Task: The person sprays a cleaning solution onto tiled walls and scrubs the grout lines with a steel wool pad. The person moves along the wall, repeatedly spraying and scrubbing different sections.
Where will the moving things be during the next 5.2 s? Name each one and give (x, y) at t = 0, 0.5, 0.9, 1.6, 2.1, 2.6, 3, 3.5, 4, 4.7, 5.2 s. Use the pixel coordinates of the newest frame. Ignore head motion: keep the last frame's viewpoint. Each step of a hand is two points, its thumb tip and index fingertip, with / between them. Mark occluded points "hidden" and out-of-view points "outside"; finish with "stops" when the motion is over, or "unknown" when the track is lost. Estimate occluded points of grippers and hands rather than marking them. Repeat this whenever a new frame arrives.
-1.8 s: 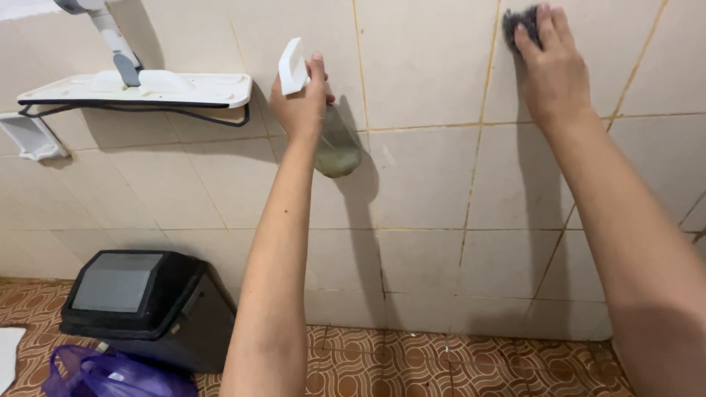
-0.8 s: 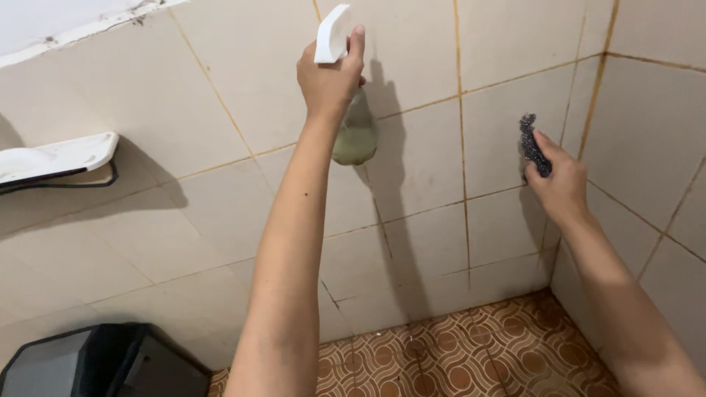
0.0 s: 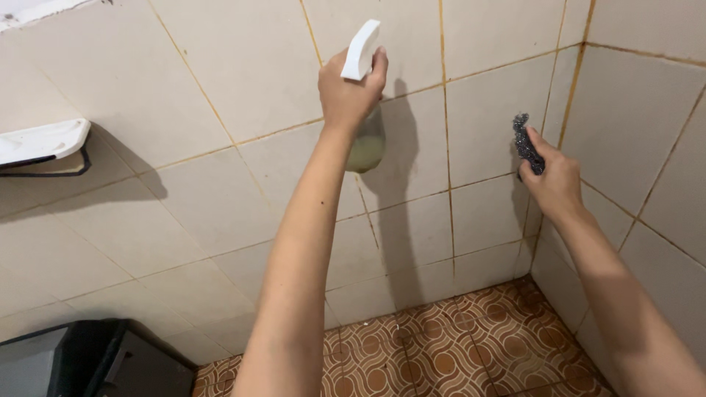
clear spray bottle with white trigger: (363, 121) (360, 156) (355, 184) (321, 172) (300, 188) (293, 243) (302, 239) (305, 236) (288, 246) (307, 268) (308, 288)
dark steel wool pad: (527, 147) (522, 150) (517, 155) (506, 159) (495, 111) (335, 81) (350, 36) (319, 42) (313, 12) outside outside
left hand: (382, 47)/(377, 62) (382, 96)/(376, 111) (377, 131)/(371, 142) (314, 109)/(313, 123) (291, 123)/(293, 136) (304, 186)/(302, 195) (311, 190)/(311, 199) (309, 188)/(309, 196) (294, 197)/(295, 208) (312, 220)/(315, 226) (309, 242)/(310, 243)
right hand: (525, 161)/(532, 125) (522, 167)/(525, 132) (517, 170)/(517, 135) (507, 174)/(506, 142) (492, 124)/(502, 95) (358, 110)/(343, 81) (364, 74)/(352, 41) (337, 76)/(321, 43) (331, 57)/(318, 18) outside outside

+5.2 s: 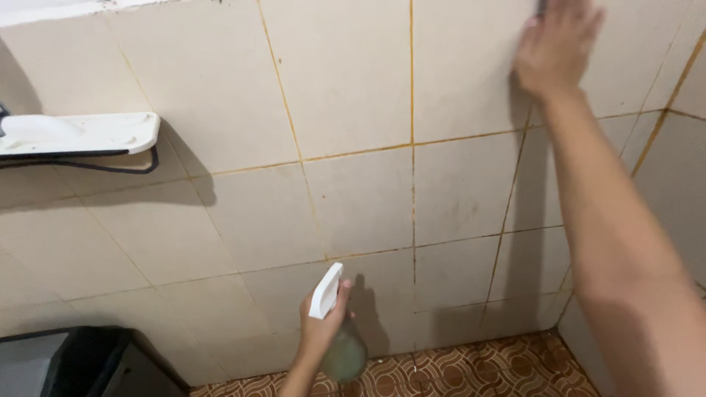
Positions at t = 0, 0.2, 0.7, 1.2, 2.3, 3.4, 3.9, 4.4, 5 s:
clear spray bottle with white trigger: (340, 336) (346, 338) (383, 343) (398, 342) (415, 381) (431, 365) (412, 282) (433, 245) (432, 288)
dark steel wool pad: (545, 7) (507, 13) (483, 69) hidden (453, 137) (402, 233) (441, 226) (459, 261) (466, 275)
left hand: (347, 284)/(345, 284) (353, 284)/(350, 283) (390, 293)/(387, 295) (400, 295)/(399, 296) (421, 338)/(415, 338) (434, 323)/(431, 325) (422, 240)/(414, 247) (443, 203)/(431, 213) (450, 258)/(443, 252)
right hand: (526, 20)/outside (489, 73)/(509, 33) (487, 110)/(489, 74) (505, 94)/(518, 56) (472, 168)/(460, 156) (425, 234)/(397, 224) (454, 240)/(437, 222) (479, 282)/(457, 263) (489, 284)/(464, 273)

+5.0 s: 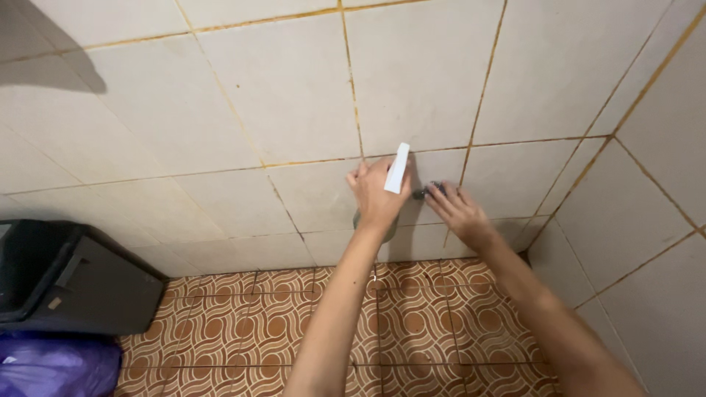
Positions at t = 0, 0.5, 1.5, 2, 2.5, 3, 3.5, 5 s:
clear spray bottle with white trigger: (384, 201) (348, 248) (367, 288) (369, 288) (371, 292) (377, 297) (369, 296) (281, 251)
dark steel wool pad: (430, 192) (369, 178) (359, 163) (359, 162) (401, 90) (428, 30) (402, 15) (292, 117)
left hand: (407, 169)/(401, 164) (354, 205)/(348, 205) (375, 249)/(369, 256) (375, 252)/(369, 258) (379, 253)/(375, 260) (385, 257)/(381, 265) (375, 256)/(371, 262) (285, 209)/(282, 218)
right hand: (453, 201)/(428, 190) (388, 183)/(364, 168) (384, 171)/(359, 156) (393, 161)/(366, 144) (409, 120)/(403, 94) (412, 71)/(419, 30) (391, 60)/(389, 15) (305, 128)/(278, 110)

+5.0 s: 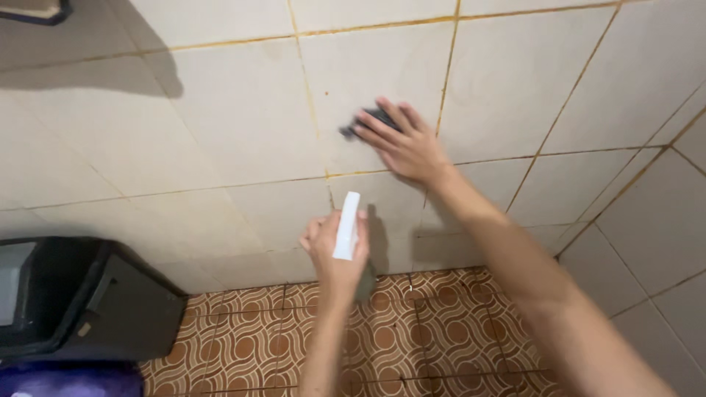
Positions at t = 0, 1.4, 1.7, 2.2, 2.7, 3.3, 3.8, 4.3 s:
clear spray bottle with white trigger: (357, 262) (303, 254) (304, 248) (289, 253) (279, 256) (284, 259) (275, 265) (274, 262)
dark steel wool pad: (371, 121) (455, 17) (311, 144) (306, 95) (317, 91) (330, 87) (391, 3) (477, 85)
left hand: (364, 218)/(357, 227) (312, 208)/(307, 216) (311, 201)/(307, 203) (292, 206)/(288, 213) (283, 208)/(279, 217) (291, 213)/(288, 216) (279, 216)/(276, 220) (272, 213)/(266, 218)
right hand: (381, 133)/(358, 113) (443, 44)/outside (330, 159)/(304, 135) (322, 121)/(305, 90) (344, 37)/(352, 20) (350, 114)/(329, 81) (393, 28)/outside (479, 108)/(485, 67)

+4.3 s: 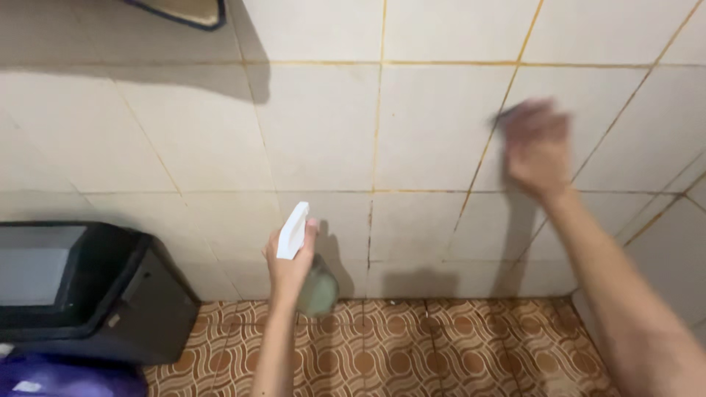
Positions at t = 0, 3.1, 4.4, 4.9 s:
clear spray bottle with white trigger: (310, 272) (258, 283) (264, 292) (272, 287)
dark steel wool pad: (512, 117) hidden hidden outside
left hand: (313, 223)/(304, 228) (250, 235)/(244, 237) (263, 242)/(261, 241) (274, 240)/(272, 241)
right hand: (512, 138)/(521, 101) outside outside outside

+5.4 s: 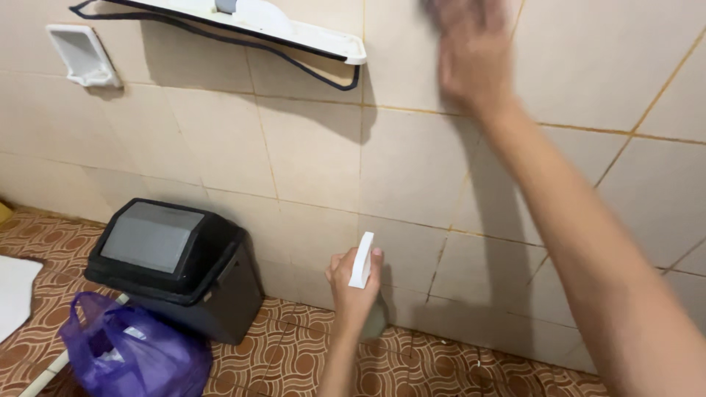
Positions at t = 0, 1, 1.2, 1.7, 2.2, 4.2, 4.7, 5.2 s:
clear spray bottle with white trigger: (370, 298) (407, 90) (401, 89) (460, 107) (407, 221) (312, 364) (315, 361) (324, 366)
dark steel wool pad: (435, 10) (653, 98) (656, 98) (659, 93) outside hidden hidden hidden
left hand: (378, 253)/(373, 259) outside/(389, 14) outside/(398, 17) (511, 23)/(487, 44) (439, 157)/(425, 161) (336, 324)/(332, 324) (341, 325)/(334, 326) (347, 326)/(343, 320)
right hand: (448, 45)/(443, 7) (627, 128)/(646, 82) (631, 130)/(646, 81) (633, 128)/(650, 80) (580, 30)/outside unknown

